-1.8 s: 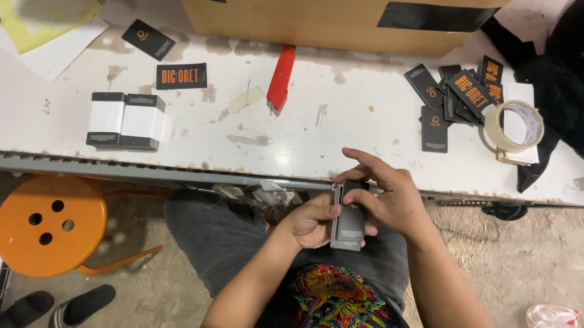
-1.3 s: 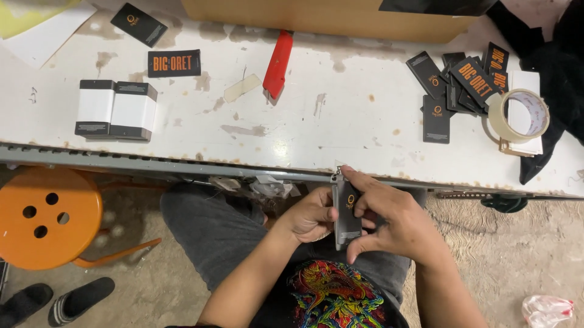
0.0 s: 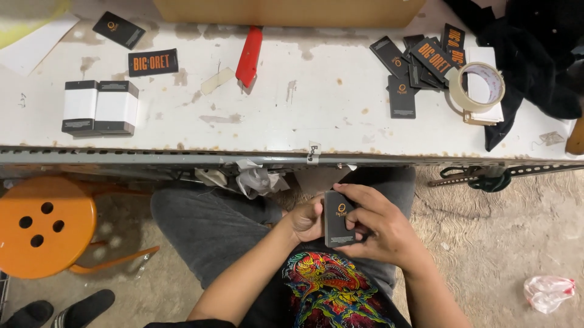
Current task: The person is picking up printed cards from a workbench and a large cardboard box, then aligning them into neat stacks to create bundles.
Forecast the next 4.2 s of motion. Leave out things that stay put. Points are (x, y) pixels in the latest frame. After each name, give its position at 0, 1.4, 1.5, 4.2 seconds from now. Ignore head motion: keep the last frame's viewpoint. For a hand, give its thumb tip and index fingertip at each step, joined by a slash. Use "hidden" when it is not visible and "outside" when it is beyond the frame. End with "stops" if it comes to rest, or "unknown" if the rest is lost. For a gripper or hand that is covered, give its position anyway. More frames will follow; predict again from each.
stack of black cards: (339, 219) (349, 56) (347, 56) (343, 46)
left hand: (322, 211)/(357, 197) (319, 22)/(366, 52) (318, 22)/(365, 50) (313, 13)/(364, 42)
right hand: (331, 244)/(353, 229) (390, 98)/(413, 82) (387, 103)/(408, 89) (306, 205)/(295, 206)

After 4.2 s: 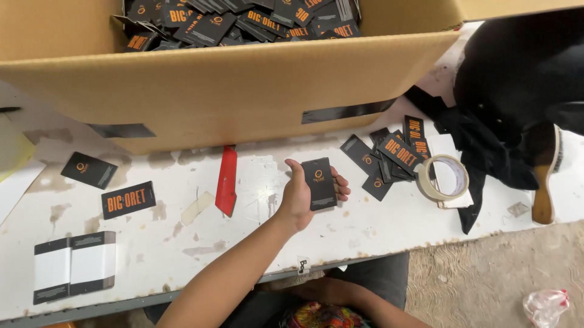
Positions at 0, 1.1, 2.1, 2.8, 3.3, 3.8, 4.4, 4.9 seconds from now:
stack of black cards: (318, 184) (315, 184) (320, 227) (329, 233) (353, 247) (340, 249) (328, 250) (330, 251)
black printed card: (401, 153) (402, 153) (324, 222) hidden hidden hidden hidden hidden
left hand: (284, 157)/(337, 177) (281, 156)/(331, 175) (303, 199)/(329, 207) (317, 201)/(341, 223) (362, 268)/(363, 238) (351, 247)/(350, 235) (331, 227)/(333, 227) (338, 236)/(337, 229)
right hand: outside (397, 185)/(397, 172) (344, 226)/(340, 221) (327, 276)/(344, 245) (354, 302)/(363, 197) (331, 288)/(352, 198) (320, 297)/(341, 197) (329, 296)/(339, 200)

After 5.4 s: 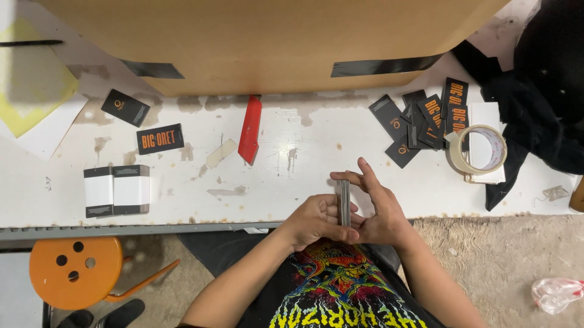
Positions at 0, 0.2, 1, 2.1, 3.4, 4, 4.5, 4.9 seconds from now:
stack of black cards: (344, 203) (344, 207) (344, 212) (336, 187) (336, 189) (342, 214) (339, 208) (337, 216)
left hand: (354, 240)/(356, 213) (355, 244)/(358, 213) (355, 199)/(354, 189) (329, 173)/(332, 166) (330, 181)/(335, 167) (345, 232)/(353, 194) (345, 237)/(355, 198) (348, 205)/(357, 190)
right hand: (335, 235)/(364, 159) (336, 239)/(363, 160) (337, 256)/(365, 161) (341, 200)/(352, 189) (338, 203)/(347, 195) (340, 241)/(343, 165) (330, 246)/(343, 160) (329, 249)/(335, 168)

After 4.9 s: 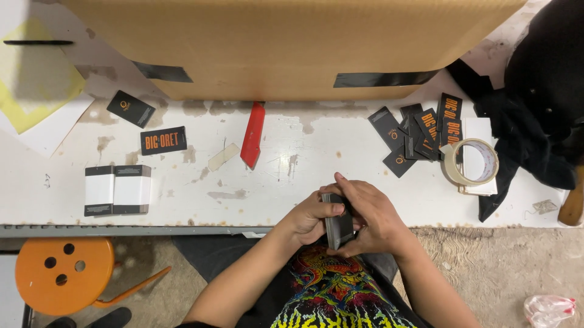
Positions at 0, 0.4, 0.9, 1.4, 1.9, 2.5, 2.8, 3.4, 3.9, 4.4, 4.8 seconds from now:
stack of black cards: (337, 221) (339, 214) (324, 201) (324, 198) (329, 204) (335, 214) (335, 218) (330, 207) (331, 209) (326, 205) (322, 202)
black printed card: (429, 125) (429, 125) (400, 145) (357, 187) (333, 201) hidden hidden hidden hidden hidden hidden
black printed card: (450, 110) (450, 110) (450, 110) (450, 110) (450, 110) (450, 110) (450, 110) (442, 110) (424, 114) (387, 149) (347, 190)
left hand: (347, 211)/(356, 197) (339, 221)/(357, 199) (319, 199)/(342, 184) (325, 193)/(340, 181) (331, 200)/(344, 183) (348, 220)/(354, 197) (343, 221)/(349, 201) (336, 209)/(349, 194) (335, 210)/(350, 196) (327, 202)/(345, 190) (319, 197)/(337, 179)
right hand: (328, 254)/(337, 174) (347, 271)/(347, 162) (397, 160)/(398, 146) (375, 187)/(383, 159) (343, 194)/(344, 188) (328, 239)/(351, 213) (327, 239)/(325, 186) (410, 137)/(445, 111) (406, 134)/(423, 118) (409, 161)/(405, 159) (367, 206)/(397, 169)

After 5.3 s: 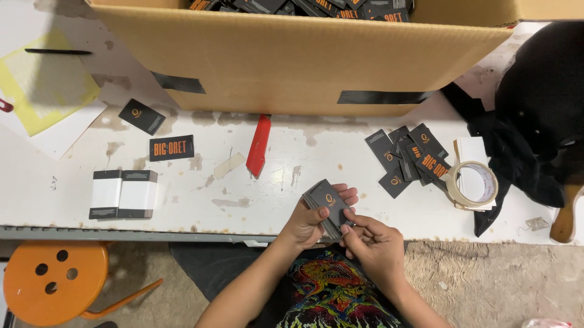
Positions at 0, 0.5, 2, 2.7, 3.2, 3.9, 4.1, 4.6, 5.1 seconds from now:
stack of black cards: (327, 210) (339, 222) (336, 222) (328, 215) (328, 215) (329, 212) (331, 211) (330, 216) (333, 223)
black printed card: (428, 142) (428, 142) (428, 142) (426, 139) (428, 127) (341, 201) (337, 205) hidden hidden
left hand: (328, 212)/(344, 188) (346, 226)/(355, 209) (343, 244)/(353, 208) (328, 208)/(344, 195) (326, 211)/(340, 192) (329, 208)/(341, 188) (324, 211)/(344, 189) (333, 212)/(342, 197) (336, 228)/(344, 204)
right hand: (343, 232)/(343, 215) (335, 252)/(351, 222) (324, 247)/(332, 195) (422, 142)/(433, 127) (416, 138)/(437, 118) (337, 210)/(344, 194) (331, 213)/(336, 197) (331, 268)/(334, 201) (329, 253)/(321, 181)

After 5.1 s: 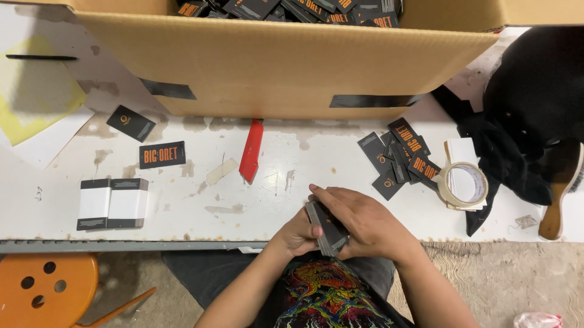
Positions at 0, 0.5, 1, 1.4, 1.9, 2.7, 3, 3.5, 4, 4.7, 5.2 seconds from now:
stack of black cards: (327, 228) (320, 218) (318, 213) (316, 219) (320, 221) (320, 222) (323, 218) (319, 215) (319, 217) (321, 219) (327, 226)
black printed card: (409, 138) (405, 137) (394, 178) (341, 221) (327, 218) hidden hidden hidden hidden hidden hidden
black printed card: (425, 169) (425, 169) (425, 169) (425, 169) (425, 169) (425, 169) (425, 169) (418, 173) (349, 210) (326, 214) hidden
left hand: (330, 232)/(337, 208) (328, 230)/(341, 207) (323, 217)/(339, 201) (328, 225)/(342, 203) (331, 235)/(338, 207) (327, 232)/(343, 196) (330, 229)/(342, 211) (328, 224)/(336, 202) (330, 227)/(335, 202) (339, 227)/(344, 204) (342, 239)/(350, 208)
right hand: (323, 258)/(314, 186) (399, 149)/(413, 134) (415, 168)/(401, 153) (340, 205)/(336, 197) (324, 204)/(321, 193) (316, 272)/(309, 181) (359, 264)/(346, 164) (411, 181)/(409, 168) (356, 199)/(355, 190) (327, 216)/(337, 208) (320, 266)/(317, 193)

